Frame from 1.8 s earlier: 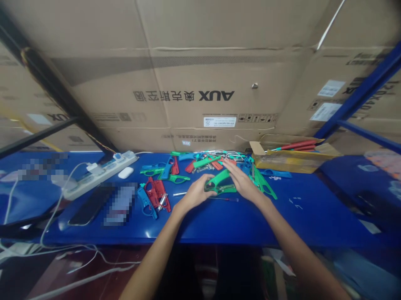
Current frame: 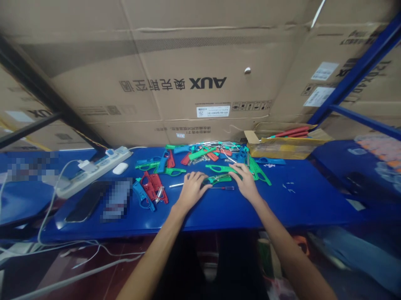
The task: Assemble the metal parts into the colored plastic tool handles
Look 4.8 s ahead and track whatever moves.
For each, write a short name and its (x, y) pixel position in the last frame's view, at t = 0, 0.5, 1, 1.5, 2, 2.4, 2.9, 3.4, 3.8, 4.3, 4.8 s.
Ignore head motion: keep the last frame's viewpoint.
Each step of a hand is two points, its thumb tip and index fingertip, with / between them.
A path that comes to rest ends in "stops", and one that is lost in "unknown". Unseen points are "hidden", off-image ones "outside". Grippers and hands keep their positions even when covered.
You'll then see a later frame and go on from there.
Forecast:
green lighter body with metal tube: (217, 178) (217, 178) (221, 183) (217, 183) (212, 185) (213, 185) (213, 185) (212, 185) (214, 185) (213, 184) (210, 173)
green plastic handle cover: (220, 168) (221, 167) (225, 163) (221, 173) (216, 180) (216, 181) (216, 182) (216, 182) (217, 182) (216, 182) hidden
left hand: (212, 185)/(209, 179) (212, 185)/(208, 181) (213, 187)/(210, 182) (209, 183)/(205, 174) (202, 184)/(201, 180) (202, 184)/(203, 182) (202, 183)/(203, 179) (202, 183)/(202, 183) (204, 182)/(205, 182) (203, 183)/(204, 184) (200, 172)/(202, 173)
right hand: (230, 172)/(227, 165) (233, 171)/(230, 163) (236, 170)/(231, 164) (228, 176)/(225, 168) (223, 182)/(218, 177) (223, 183)/(218, 179) (223, 183)/(218, 179) (222, 182)/(217, 179) (224, 182)/(219, 180) (222, 181)/(219, 180) (219, 174)/(215, 172)

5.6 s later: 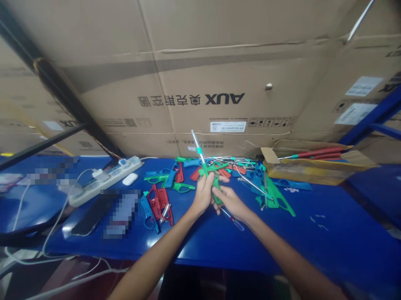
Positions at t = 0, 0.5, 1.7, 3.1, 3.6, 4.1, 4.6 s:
green lighter body with metal tube: (212, 185) (211, 188) (225, 191) (207, 221) (203, 220) (201, 221) (194, 222)
left hand: (213, 172)/(220, 177) (212, 171)/(217, 177) (235, 191)/(230, 200) (206, 208)/(214, 204) (200, 207)/(210, 212) (196, 207)/(205, 205) (186, 205)/(196, 205)
right hand: (212, 189)/(210, 198) (216, 196)/(223, 204) (229, 175)/(221, 182) (327, 228)/(323, 227) (211, 240)/(209, 245) (209, 240)/(207, 243) (205, 243)/(200, 235)

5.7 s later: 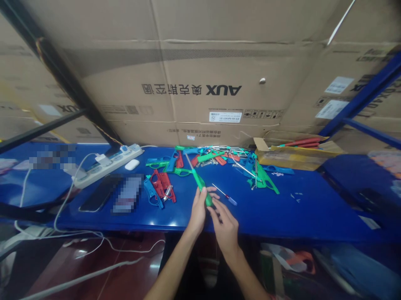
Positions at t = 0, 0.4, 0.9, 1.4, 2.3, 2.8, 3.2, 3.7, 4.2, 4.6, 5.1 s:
green lighter body with metal tube: (202, 187) (204, 189) (208, 191) (216, 211) stops
small screwdriver: (226, 195) (226, 195) (226, 195) (226, 195) (228, 195) (250, 201) (252, 208) (251, 208) (252, 209) (252, 209) (245, 202)
left hand: (206, 187)/(213, 188) (206, 187)/(213, 187) (216, 193)/(218, 190) (203, 205)/(198, 214) (230, 224)/(234, 206) (235, 225)/(235, 207) (234, 223)/(235, 210) (234, 222)/(237, 215) stops
right hand: (212, 209)/(210, 200) (212, 208)/(217, 194) (217, 205)/(217, 193) (228, 221)/(227, 210) (233, 197)/(234, 197) (258, 198)/(261, 197) (261, 201)/(260, 204) (257, 200)/(256, 204) (259, 201)/(258, 204) (255, 201)/(255, 205) (243, 199)/(241, 190)

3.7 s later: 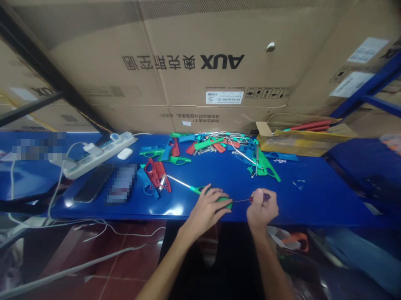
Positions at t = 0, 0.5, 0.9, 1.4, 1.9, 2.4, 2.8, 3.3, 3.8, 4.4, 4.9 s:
small screwdriver: (250, 199) (253, 203) (255, 205) (260, 205) hidden hidden hidden hidden hidden hidden hidden
right hand: (257, 189)/(255, 193) (259, 190)/(258, 193) (255, 190)/(254, 193) (242, 189)/(240, 179) (244, 194)/(242, 183) (241, 192)/(234, 183) (235, 196)/(233, 184) (239, 192)/(232, 183) (240, 195)/(235, 181) (237, 198)/(227, 187) (236, 193)/(231, 186)

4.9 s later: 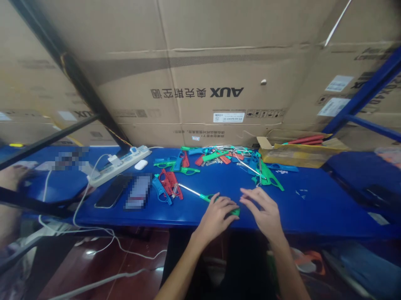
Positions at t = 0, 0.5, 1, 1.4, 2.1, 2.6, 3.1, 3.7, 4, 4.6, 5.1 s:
green lighter body with metal tube: (223, 207) (227, 208) (229, 210) (229, 210) (228, 209) (227, 209) (227, 207) (226, 209) (224, 212) (214, 203) (234, 188)
small screwdriver: (244, 199) (247, 198) (248, 198) (248, 200) (245, 200) (246, 201) (245, 199) (248, 199) (255, 178) (241, 182) (241, 182)
left hand: (240, 218)/(241, 209) (241, 218)/(241, 208) (241, 218)/(241, 208) (241, 218)/(241, 209) (241, 218)/(241, 209) (240, 216)/(241, 208) (241, 219)/(241, 209) (241, 217)/(241, 209) (239, 219)/(244, 213) (200, 190)/(200, 186) (215, 190)/(217, 190)
right hand: (244, 197)/(239, 191) (250, 195)/(243, 186) (252, 198)/(243, 185) (249, 200)/(242, 191) (247, 201)/(237, 192) (244, 200)/(243, 197) (242, 200)/(239, 197) (239, 198)/(246, 197) (251, 173)/(247, 173) (217, 211)/(217, 197) (234, 193)/(236, 190)

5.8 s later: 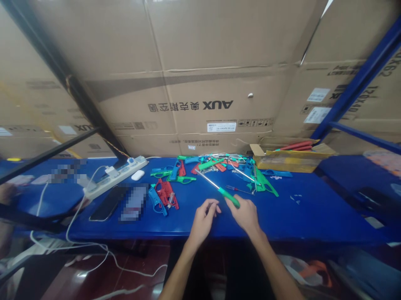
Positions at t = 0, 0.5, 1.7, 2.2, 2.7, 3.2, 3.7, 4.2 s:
green lighter body with metal tube: (229, 197) (226, 198) (283, 147) (283, 147) hidden hidden hidden hidden
green plastic handle half shell: (209, 164) (209, 164) (209, 164) (209, 164) (210, 162) (225, 167) (227, 170) (236, 166)
left hand: (216, 202)/(220, 204) (216, 203)/(220, 204) (215, 201)/(221, 203) (197, 158)/(198, 165) (204, 167)/(205, 163) (219, 174)/(222, 174) (192, 169)/(193, 167) (189, 164)/(193, 162)
right hand: (228, 199)/(231, 205) (228, 200)/(231, 205) (300, 127)/(302, 133) (228, 168)/(222, 167) (223, 172)/(218, 171) (226, 166)/(226, 168) (226, 166)/(229, 168) (234, 162)/(240, 156)

